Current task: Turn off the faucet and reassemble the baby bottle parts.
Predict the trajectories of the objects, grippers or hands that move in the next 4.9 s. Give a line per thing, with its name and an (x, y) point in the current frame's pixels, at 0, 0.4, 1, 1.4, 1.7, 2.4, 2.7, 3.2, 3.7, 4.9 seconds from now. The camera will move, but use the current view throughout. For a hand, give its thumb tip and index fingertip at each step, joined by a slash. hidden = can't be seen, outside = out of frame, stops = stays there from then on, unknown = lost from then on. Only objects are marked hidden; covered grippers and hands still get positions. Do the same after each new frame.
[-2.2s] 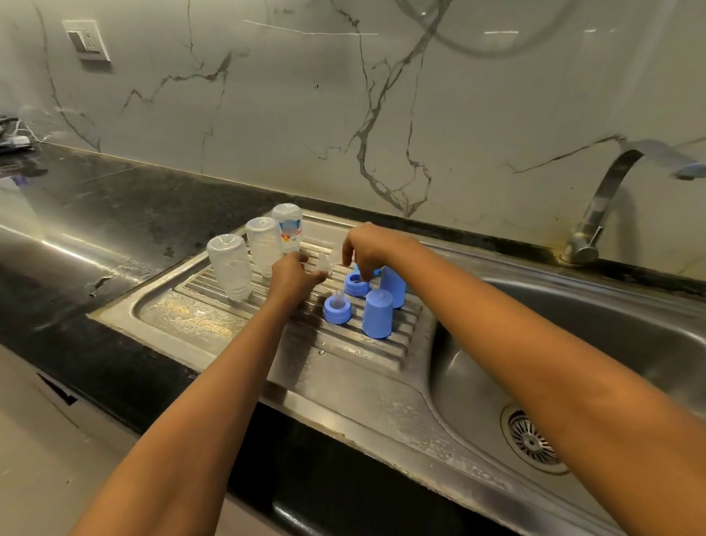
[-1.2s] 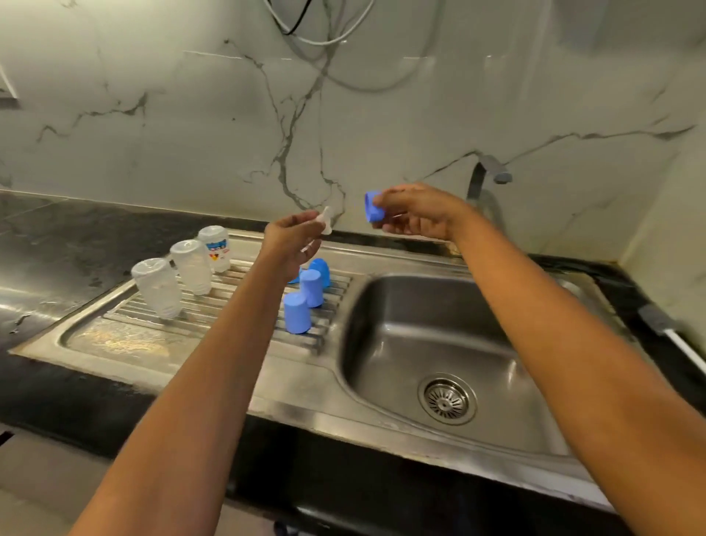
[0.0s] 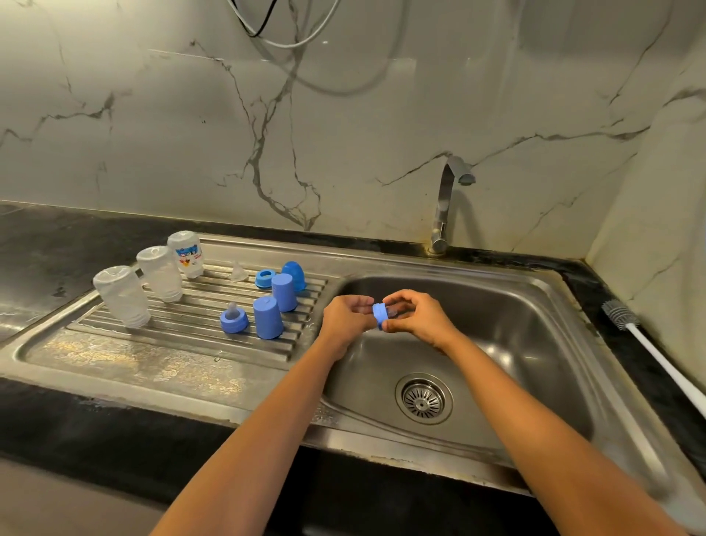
clear bottle nipple: (372, 305) (365, 291) (353, 267) (295, 267) (255, 268) (252, 287) stops
periwinkle bottle ring: (381, 315) (371, 300) (348, 274) (297, 243) (254, 278) (253, 298) stops
clear bottle nipple: (238, 272) (238, 272) (238, 272) (238, 272) (238, 272) (238, 272) (238, 272) (288, 222) (379, 325) hidden
bright blue bottle ring: (265, 279) (265, 279) (265, 279) (265, 279) (265, 279) (265, 279) (262, 278) (314, 222) (449, 367) (373, 299)
left hand: (378, 323)/(370, 303) (380, 315)/(370, 290) (354, 285)/(342, 274) (297, 235)/(282, 227) (217, 240)/(220, 248) (241, 274)/(225, 267) (240, 270)/(229, 269) (287, 233)/(285, 219) (374, 326)/(372, 321) (383, 313)/(369, 289)
right hand: (385, 330)/(384, 305) (378, 297)/(375, 286) (357, 259)/(356, 258) (302, 228)/(299, 223) (252, 266)/(248, 261) (268, 273)/(257, 259) (262, 283)/(257, 269) (309, 220)/(311, 217) (455, 377)/(452, 374) (384, 307)/(375, 293)

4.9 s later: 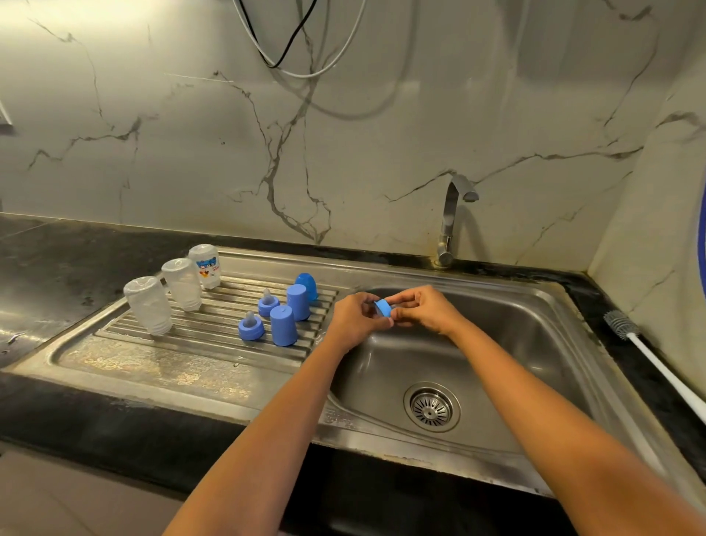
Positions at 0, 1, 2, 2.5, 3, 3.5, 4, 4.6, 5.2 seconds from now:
clear bottle nipple: hidden (352, 261) hidden hidden hidden (282, 286) stops
bright blue bottle ring: (383, 308) (345, 268) (281, 292) stops
periwinkle ring with nipple: (252, 328) (252, 328) (252, 328) (252, 328) (249, 318) (362, 205) (464, 362) (420, 307) (406, 303)
clear baby bottle: (149, 305) (149, 305) (149, 305) (148, 301) (147, 298) (291, 213) (395, 332) (383, 317) (374, 324)
left hand: (392, 321)/(379, 298) (351, 274)/(345, 263) (224, 293)/(226, 295) (171, 258)/(137, 250) (156, 288)/(134, 269) (276, 199)/(263, 197) (395, 323)/(375, 308) (381, 311)/(370, 315) (366, 306)/(375, 322)
right hand: (393, 316)/(385, 302) (356, 252)/(353, 254) (281, 285)/(278, 280) (235, 304)/(234, 296) (251, 307)/(245, 304) (381, 204)/(374, 193) (483, 360)/(465, 352) (416, 325)/(415, 296) (403, 316)/(401, 296)

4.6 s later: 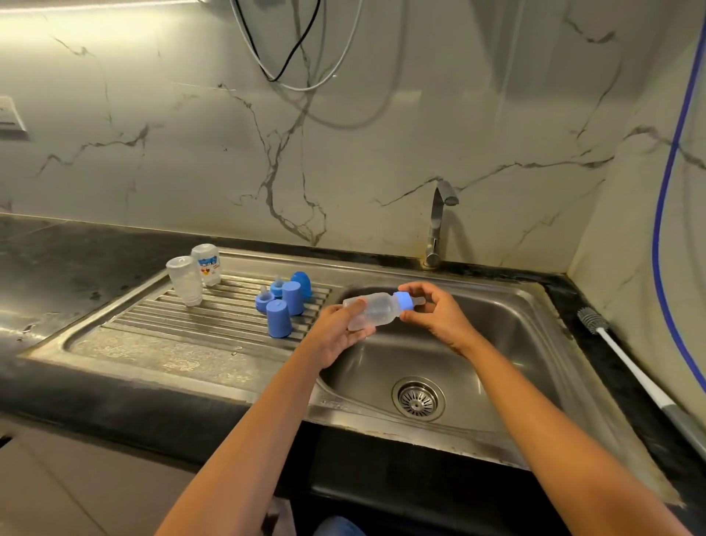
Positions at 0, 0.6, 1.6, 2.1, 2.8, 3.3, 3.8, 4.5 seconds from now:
periwinkle ring with nipple: (404, 302) (390, 297) (396, 316) (391, 324) (387, 326) (373, 316) (268, 278) (334, 283)
clear baby bottle: (371, 311) (361, 316) (361, 315) (356, 320) (353, 323) (343, 321) (257, 303) (323, 313)
periwinkle bottle cap: (278, 318) (278, 318) (278, 318) (278, 318) (278, 318) (278, 318) (278, 318) (409, 328)
left hand: (368, 304)/(359, 308) (354, 298)/(362, 314) (365, 312)/(352, 297) (361, 318)/(348, 305) (355, 317)/(346, 308) (351, 332)/(341, 298) (272, 306)/(254, 301) (332, 312)/(321, 307)
right hand: (400, 317)/(399, 291) (387, 308)/(386, 290) (388, 294)/(383, 329) (381, 301)/(378, 324) (380, 306)/(375, 329) (362, 296)/(363, 317) (290, 311)/(283, 292) (410, 325)/(405, 332)

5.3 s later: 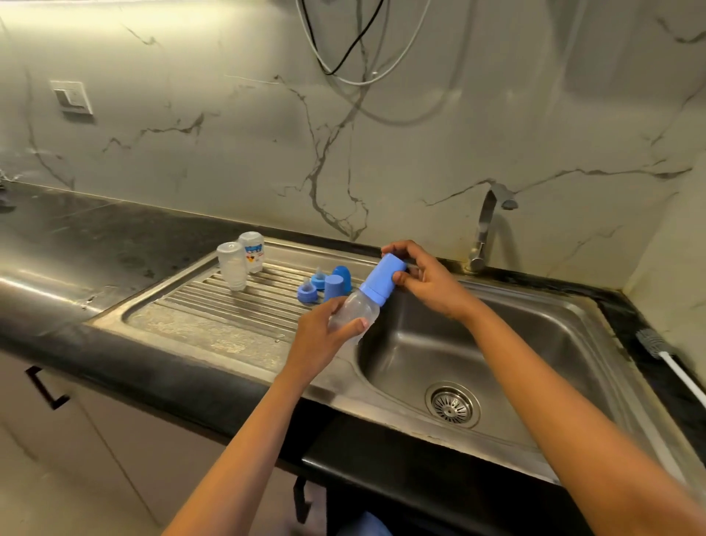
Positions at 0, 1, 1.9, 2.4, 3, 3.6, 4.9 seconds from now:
clear bottle nipple: (307, 285) (307, 285) (307, 285) hidden hidden hidden (451, 303)
periwinkle bottle ring: (308, 294) (308, 294) (308, 294) (304, 294) (300, 294) (416, 214) (436, 305)
clear baby bottle: (354, 316) (187, 273) (96, 274) stops
clear baby bottle: (233, 265) (233, 265) (233, 265) (233, 265) (237, 255) (351, 180) (405, 309)
periwinkle bottle cap: (384, 277) (188, 230) (79, 239) stops
left hand: (364, 319)/(351, 304) (205, 268)/(178, 268) (114, 274)/(80, 274) (217, 234)/(177, 218) (247, 257)/(236, 234) (342, 168)/(336, 163) (406, 291)/(389, 299)
right hand: (393, 274)/(384, 251) (236, 288)/(245, 282) (215, 308)/(217, 307) (271, 274)/(267, 271) (305, 285)/(305, 288) (431, 214)/(424, 210) (441, 321)/(434, 290)

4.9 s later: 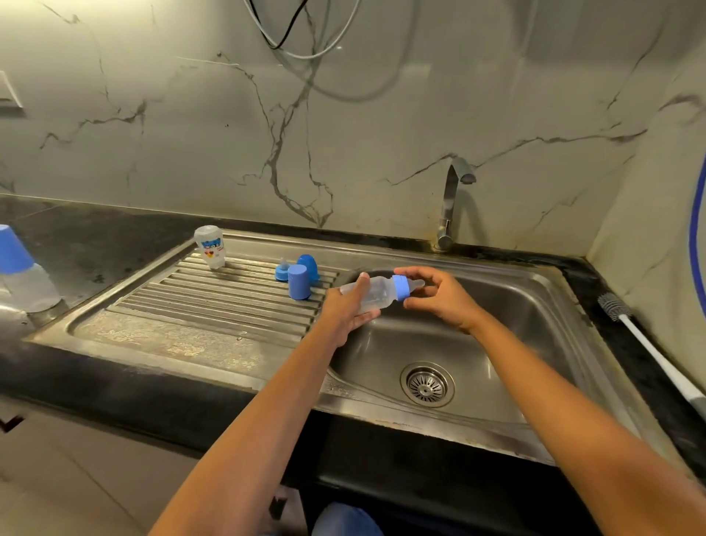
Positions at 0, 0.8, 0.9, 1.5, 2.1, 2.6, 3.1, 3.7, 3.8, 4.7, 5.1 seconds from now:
clear bottle nipple: (416, 284) hidden hidden hidden (285, 241) (303, 241) (349, 240) hidden hidden hidden hidden
periwinkle bottle ring: (400, 287) (396, 295) (391, 293) (378, 295) (281, 256) (298, 257) (342, 255) (300, 263) (290, 266) hidden hidden
clear baby bottle: (370, 294) (363, 290) (358, 294) (344, 293) (271, 285) (286, 286) (326, 285) (280, 293) (269, 295) (154, 272) (108, 249)
periwinkle bottle cap: (299, 282) (299, 282) (299, 282) (299, 282) (299, 282) (330, 249) (407, 258) (308, 244) (297, 247) (137, 230) (92, 215)
left hand: (369, 276)/(354, 285) (372, 281)/(349, 270) (363, 283)/(343, 280) (351, 283)/(331, 279) (274, 276)/(278, 287) (286, 276)/(295, 290) (329, 274)/(333, 286) (286, 282)/(295, 292) (280, 287)/(286, 296) (177, 267)/(153, 261) (130, 250)/(97, 242)
right hand: (405, 303)/(396, 273) (394, 274)/(387, 307) (386, 287)/(382, 288) (371, 284)/(371, 295) (325, 265)/(319, 257) (331, 237)/(337, 233) (415, 255)/(416, 243) (319, 242)/(311, 226) (306, 244)/(299, 229) (195, 263)/(211, 255) (176, 286)/(185, 286)

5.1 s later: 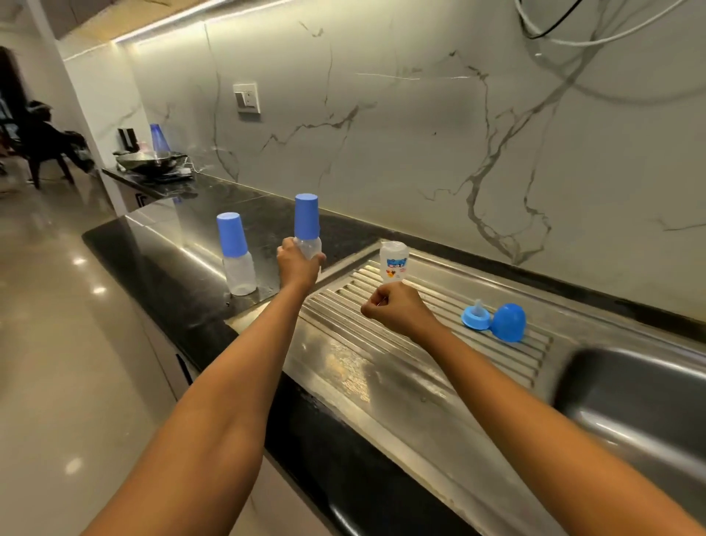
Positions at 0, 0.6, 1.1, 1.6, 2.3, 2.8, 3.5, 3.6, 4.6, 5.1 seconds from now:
clear bottle nipple: (478, 307) (478, 307) hidden hidden hidden hidden outside outside outside outside
bright blue bottle ring: (477, 318) (477, 318) (477, 318) (474, 319) (598, 283) outside outside outside outside (681, 379)
clear baby bottle: (309, 253) (287, 252) (289, 259) stops
printed baby bottle: (394, 262) (394, 262) (394, 262) (403, 264) (511, 244) (619, 423) (623, 361) (621, 363) (649, 377) (603, 365)
periwinkle bottle cap: (307, 217) (283, 220) stops
left hand: (323, 255)/(296, 241) (298, 256)/(275, 246) (352, 263)/(312, 243) (407, 267)/(405, 243) (507, 236)/(490, 224) (620, 419)/(601, 384) (621, 358)/(574, 331) (619, 357)/(581, 340) (657, 369)/(614, 350) (614, 358)/(573, 341)
right hand: (362, 308)/(369, 310) (363, 305)/(369, 306) (439, 275)/(440, 274) (473, 305)/(467, 301) (603, 282)/(606, 272) outside outside outside/(705, 355) outside/(679, 388) (664, 392)/(661, 353)

